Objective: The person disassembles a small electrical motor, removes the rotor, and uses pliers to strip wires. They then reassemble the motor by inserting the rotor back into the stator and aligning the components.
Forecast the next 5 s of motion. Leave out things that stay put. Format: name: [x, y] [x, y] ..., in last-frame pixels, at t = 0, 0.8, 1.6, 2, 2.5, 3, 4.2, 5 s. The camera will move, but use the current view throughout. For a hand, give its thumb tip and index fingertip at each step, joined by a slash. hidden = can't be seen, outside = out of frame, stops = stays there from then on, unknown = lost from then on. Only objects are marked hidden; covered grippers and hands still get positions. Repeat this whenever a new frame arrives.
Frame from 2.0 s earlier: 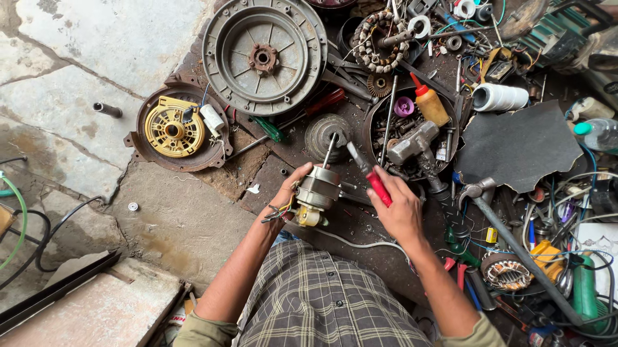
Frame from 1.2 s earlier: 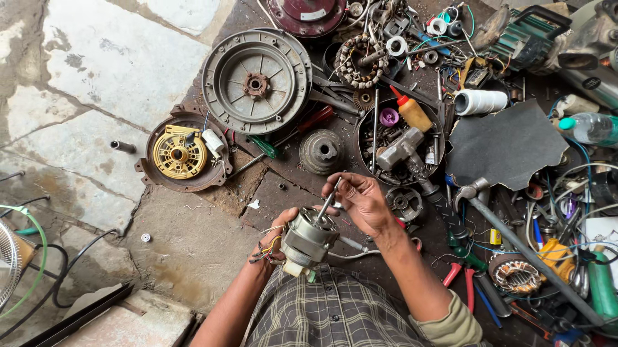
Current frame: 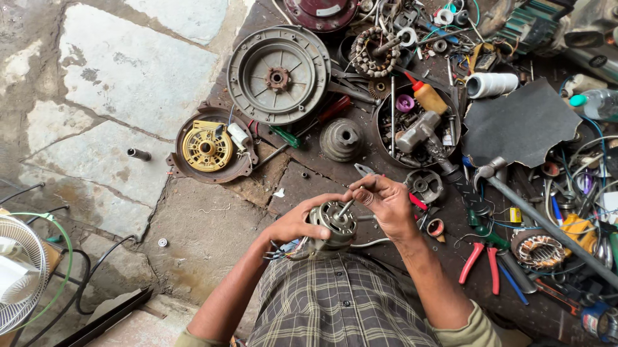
small grey electric motor with shaft and wires: [331, 227] [337, 200] [333, 181] [333, 193] [328, 199] [324, 200] hidden hidden
round yellow plastic motor cover: [207, 147] [207, 147] [207, 147] [207, 147] [207, 147] [190, 150] [345, 193] [340, 194]
left hand: [327, 237]/[345, 199] [340, 219]/[373, 177] [338, 202]/[329, 159] [331, 199]/[329, 169] [333, 200]/[334, 182] [328, 205]/[326, 182] [328, 195]/[333, 174] [324, 187]/[324, 178]
right hand: [357, 196]/[354, 191] [327, 222]/[355, 189] [326, 214]/[354, 184] [336, 238]/[354, 198] [229, 160]/[213, 149] [200, 155]/[180, 148] [345, 202]/[355, 185] [341, 204]/[349, 185]

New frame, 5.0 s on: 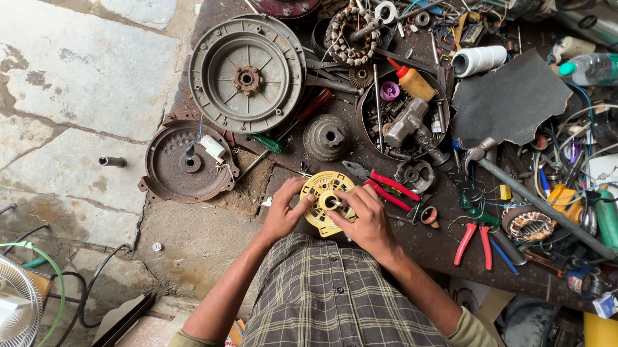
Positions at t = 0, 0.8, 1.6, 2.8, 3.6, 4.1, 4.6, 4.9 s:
round yellow plastic motor cover: [329, 201] [328, 213] [331, 212] [335, 213] [336, 212] [337, 213] [341, 214] [343, 210]
left hand: [311, 197]/[311, 185] [317, 196]/[320, 188] [325, 195]/[331, 185] [334, 206]/[334, 195] [339, 205]/[337, 193] [341, 202]/[339, 193] stops
right hand: [331, 214]/[338, 194] [355, 210]/[352, 206] [356, 213]/[349, 212] [351, 206]/[348, 199] [353, 205]/[349, 200] [354, 205]/[349, 200] [359, 206]/[355, 200] [363, 206]/[358, 198]

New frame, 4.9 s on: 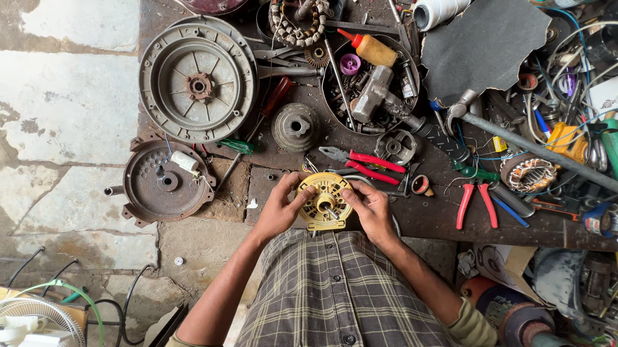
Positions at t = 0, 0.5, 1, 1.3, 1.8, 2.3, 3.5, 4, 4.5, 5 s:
small grey electric motor with shaft and wires: hidden hidden [327, 206] [342, 207] [314, 184] stops
round yellow plastic motor cover: [324, 200] [331, 206] [371, 186] [357, 166] [353, 170] [356, 169] [373, 161] [387, 170] [383, 174] [385, 168]
left hand: [314, 191]/[314, 179] [304, 202]/[314, 182] [332, 200]/[329, 186] [329, 179]/[335, 173] [343, 184]/[345, 175] [353, 186]/[351, 173] [355, 181]/[367, 160] [367, 195]/[386, 173] [365, 199]/[384, 173] [376, 204]/[392, 179]
right hand: [344, 193]/[340, 185] [354, 196]/[348, 186] [404, 179]/[399, 168] [386, 161]/[381, 152] [379, 163]/[374, 154] [378, 163]/[375, 155] [387, 158]/[371, 152] [390, 172]/[374, 165] [387, 173]/[370, 168] [397, 170]/[377, 161]

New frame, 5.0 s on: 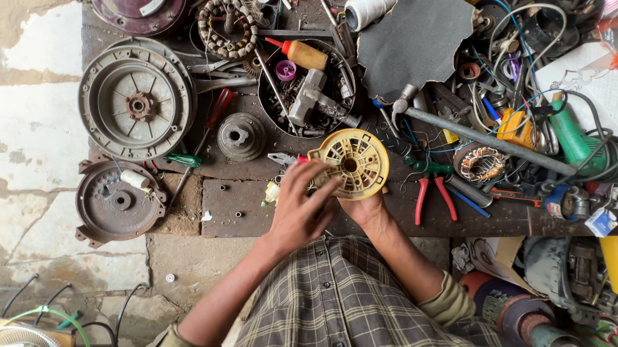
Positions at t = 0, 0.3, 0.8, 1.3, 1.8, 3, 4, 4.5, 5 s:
round yellow plastic motor cover: [351, 165] [340, 169] [339, 177] [337, 179] [318, 195] [318, 220] [313, 221] [301, 216] [303, 218]
left hand: [329, 205]/[336, 180] [319, 179]/[309, 163] [321, 177]/[317, 164] [318, 179]/[315, 166] [297, 202]/[301, 191] [304, 212]/[305, 199] [308, 220]/[311, 206] [298, 215]/[302, 203] [300, 216]/[304, 204]
right hand: [362, 165]/[342, 158] [363, 166]/[338, 159] [360, 170]/[338, 162] [354, 179]/[340, 167] [370, 162]/[359, 167] [313, 219]/[314, 194] [312, 215]/[314, 201] [305, 210]/[305, 196] [305, 212]/[307, 200]

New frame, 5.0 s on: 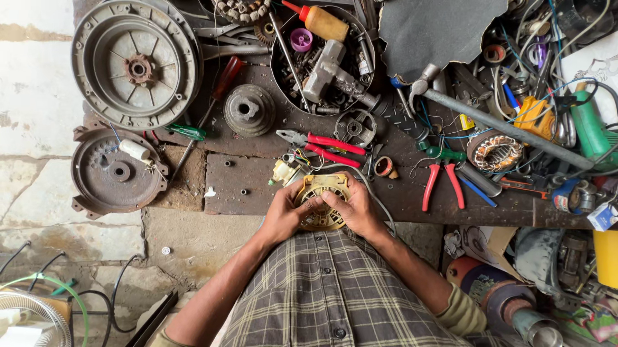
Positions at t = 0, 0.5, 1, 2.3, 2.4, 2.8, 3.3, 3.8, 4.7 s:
red-handled combination pliers: [320, 147] [318, 143] [317, 141] [354, 192] [352, 192] [350, 195] [341, 207] [343, 208] [403, 158]
round yellow plastic motor cover: [323, 201] [298, 204] [300, 203] [304, 194] [303, 195] [300, 187] [293, 178] [296, 179] [296, 197]
left hand: [321, 199]/[324, 187] [293, 196]/[296, 183] [300, 197]/[301, 181] [303, 191]/[299, 171] [304, 191]/[301, 174] [300, 191]/[291, 176] [290, 185]/[283, 164] [293, 189]/[289, 166] [291, 192]/[281, 171]
right hand: [325, 195]/[326, 182] [329, 157]/[333, 140] [335, 151]/[339, 141] [371, 215]/[382, 205] [374, 217]/[381, 205] [374, 220]/[382, 208] [350, 235]/[365, 222] [359, 221]/[362, 234] [400, 178]/[417, 178]

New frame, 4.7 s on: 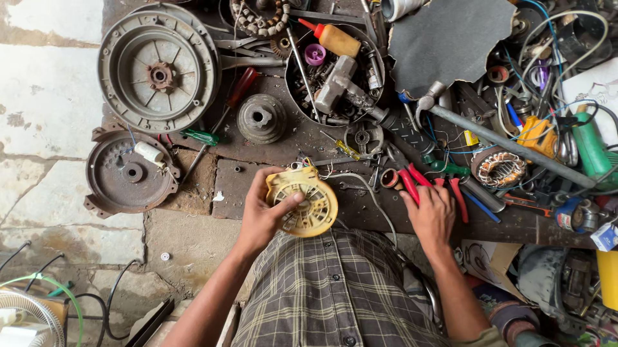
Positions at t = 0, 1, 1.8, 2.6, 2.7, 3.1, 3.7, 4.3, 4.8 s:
round yellow plastic motor cover: [303, 202] [305, 202] [280, 186] [273, 186] [274, 186] [276, 188] [270, 186] [261, 166] [265, 168]
small yellow-handled screwdriver: [342, 147] hidden [356, 148] [285, 185] [286, 185] [283, 186] [286, 187] hidden hidden
left hand: [299, 197]/[290, 177] [301, 197]/[306, 189] [262, 178]/[275, 173] [257, 177]/[269, 172] [258, 177]/[270, 172] [261, 178]/[272, 173] [263, 178]/[271, 174] [264, 176]/[257, 164] [270, 176]/[261, 166]
right hand: [402, 192]/[418, 194] [320, 154]/[323, 150] [351, 145]/[353, 136] [283, 191]/[289, 183] [283, 189]/[289, 181] [282, 193]/[282, 181] [282, 194]/[283, 179] [301, 168]/[296, 159] [298, 170]/[295, 163]

